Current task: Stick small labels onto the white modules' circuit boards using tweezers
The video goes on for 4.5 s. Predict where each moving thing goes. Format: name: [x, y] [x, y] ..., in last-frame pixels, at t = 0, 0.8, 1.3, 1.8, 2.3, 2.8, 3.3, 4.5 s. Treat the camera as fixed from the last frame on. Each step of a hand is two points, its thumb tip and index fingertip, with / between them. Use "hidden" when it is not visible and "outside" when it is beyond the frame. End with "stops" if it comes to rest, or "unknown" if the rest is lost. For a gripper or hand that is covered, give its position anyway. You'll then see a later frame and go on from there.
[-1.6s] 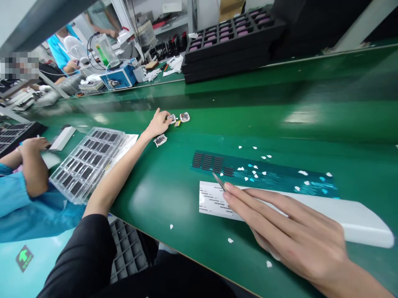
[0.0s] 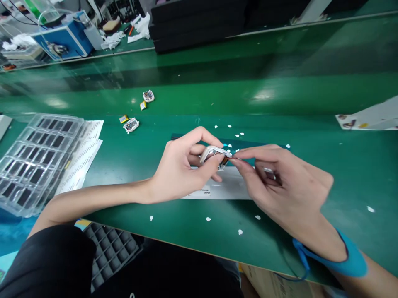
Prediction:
metal tweezers: [266, 171] [256, 165] [261, 169] [266, 174] [256, 160] [255, 169] [237, 167] [238, 159]
white module with yellow battery: [215, 157] [218, 164] [217, 164] [219, 167] [219, 173] [190, 180] [196, 182] [200, 195]
left hand: [227, 159]/[220, 153] [227, 163]/[229, 161] [222, 163]/[218, 156] [237, 170]/[214, 163] [234, 178]/[219, 170] [194, 180]/[198, 177] [196, 184]/[197, 179] [204, 198]/[208, 196]
right hand: [237, 158]/[231, 160] [242, 153]/[230, 147] [244, 165]/[219, 151] [234, 160]/[221, 158] [225, 159]/[225, 171] [255, 151]/[232, 175] [219, 156]/[222, 179] [218, 159]/[219, 178]

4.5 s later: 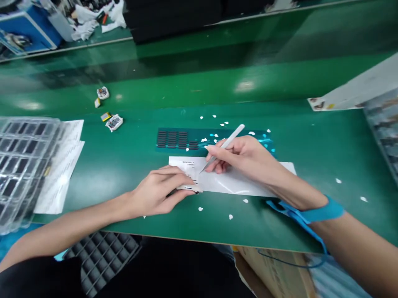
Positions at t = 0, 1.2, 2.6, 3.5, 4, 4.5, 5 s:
metal tweezers: [223, 147] [225, 162] [233, 155] [221, 146] [224, 159] [228, 180] [225, 183]
white module with yellow battery: [190, 187] [189, 182] [183, 172] [184, 159] [193, 177] [158, 146] [157, 139]
left hand: [193, 189]/[198, 186] [194, 195]/[204, 176] [180, 172]/[194, 163] [185, 156]/[193, 153] [182, 170]/[189, 170] [153, 138]/[156, 142] [158, 138]/[164, 145]
right hand: [204, 149]/[207, 168] [204, 159]/[206, 182] [222, 152]/[212, 154] [206, 144]/[196, 148] unknown

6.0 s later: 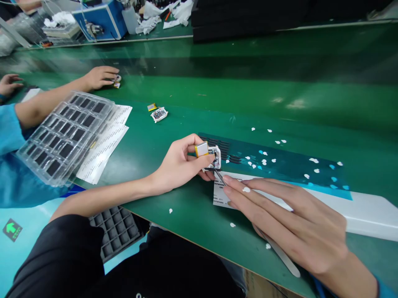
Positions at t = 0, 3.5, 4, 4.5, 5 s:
metal tweezers: [254, 221] hidden hidden [267, 168] [279, 188]
white module with yellow battery: [211, 158] [172, 100] stops

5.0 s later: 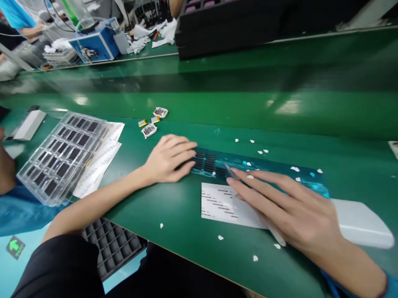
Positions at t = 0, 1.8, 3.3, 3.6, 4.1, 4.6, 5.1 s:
metal tweezers: [254, 204] hidden hidden [257, 254] [253, 245] [247, 247] [250, 239]
white module with yellow battery: [149, 130] [165, 129] [214, 201] [215, 212] [213, 209] [209, 208] [203, 219]
left hand: [192, 160]/[195, 155] [168, 135]/[167, 125] [219, 198]/[197, 188] [224, 215]/[220, 208] [213, 207]/[232, 199] [210, 206]/[228, 195] [221, 220]/[220, 222]

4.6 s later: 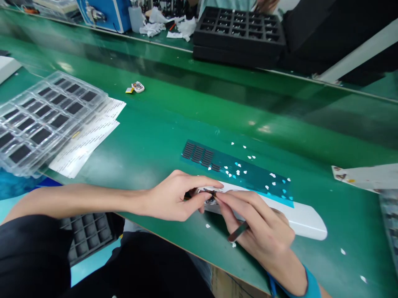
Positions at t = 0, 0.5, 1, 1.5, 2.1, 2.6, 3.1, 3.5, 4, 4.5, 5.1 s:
metal tweezers: [239, 230] [243, 223] [242, 215] [236, 231] [242, 219] [233, 233] [240, 216] [243, 221] [325, 195] [259, 184] [264, 185]
white module with yellow battery: [208, 195] [201, 205] [202, 196] [205, 202] [206, 195] [208, 197] [205, 204] [218, 214] [211, 206] [207, 202] [208, 202]
long white label sheet: [267, 209] [267, 209] [267, 209] [267, 209] [267, 209] [267, 209] [267, 209] [263, 201] [252, 200] stops
left hand: [210, 194]/[224, 187] [218, 207]/[214, 209] [217, 203]/[213, 198] [219, 205]/[217, 203] [214, 202]/[211, 189] [215, 202]/[210, 191] [210, 206]/[212, 208] [214, 210]/[228, 213] [209, 205]/[211, 205] [207, 200]/[207, 198] [207, 197]/[207, 197]
right hand: [222, 196]/[215, 196] [223, 195]/[217, 197] [219, 194]/[215, 193] [228, 201]/[216, 191] [230, 196]/[219, 182] [219, 206]/[223, 187] [213, 202]/[214, 201] [231, 203]/[218, 195] [355, 165]/[273, 185] [254, 171]/[242, 187] [253, 176]/[240, 192]

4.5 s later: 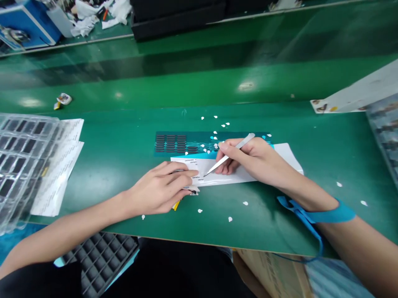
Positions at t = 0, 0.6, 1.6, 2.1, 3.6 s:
metal tweezers: [229, 155] [233, 155] [230, 167] [231, 167] [232, 149]
white module with yellow battery: [190, 190] [191, 190] [194, 184] [193, 187] [183, 173]
left hand: [188, 189]/[190, 186] [188, 186]/[190, 185] [195, 201]/[202, 174] [192, 197]/[201, 177] [180, 167]/[184, 166]
right hand: [216, 146]/[219, 163] [217, 151]/[217, 169] [216, 164]/[208, 189] [212, 167]/[205, 189] [214, 149]/[206, 152]

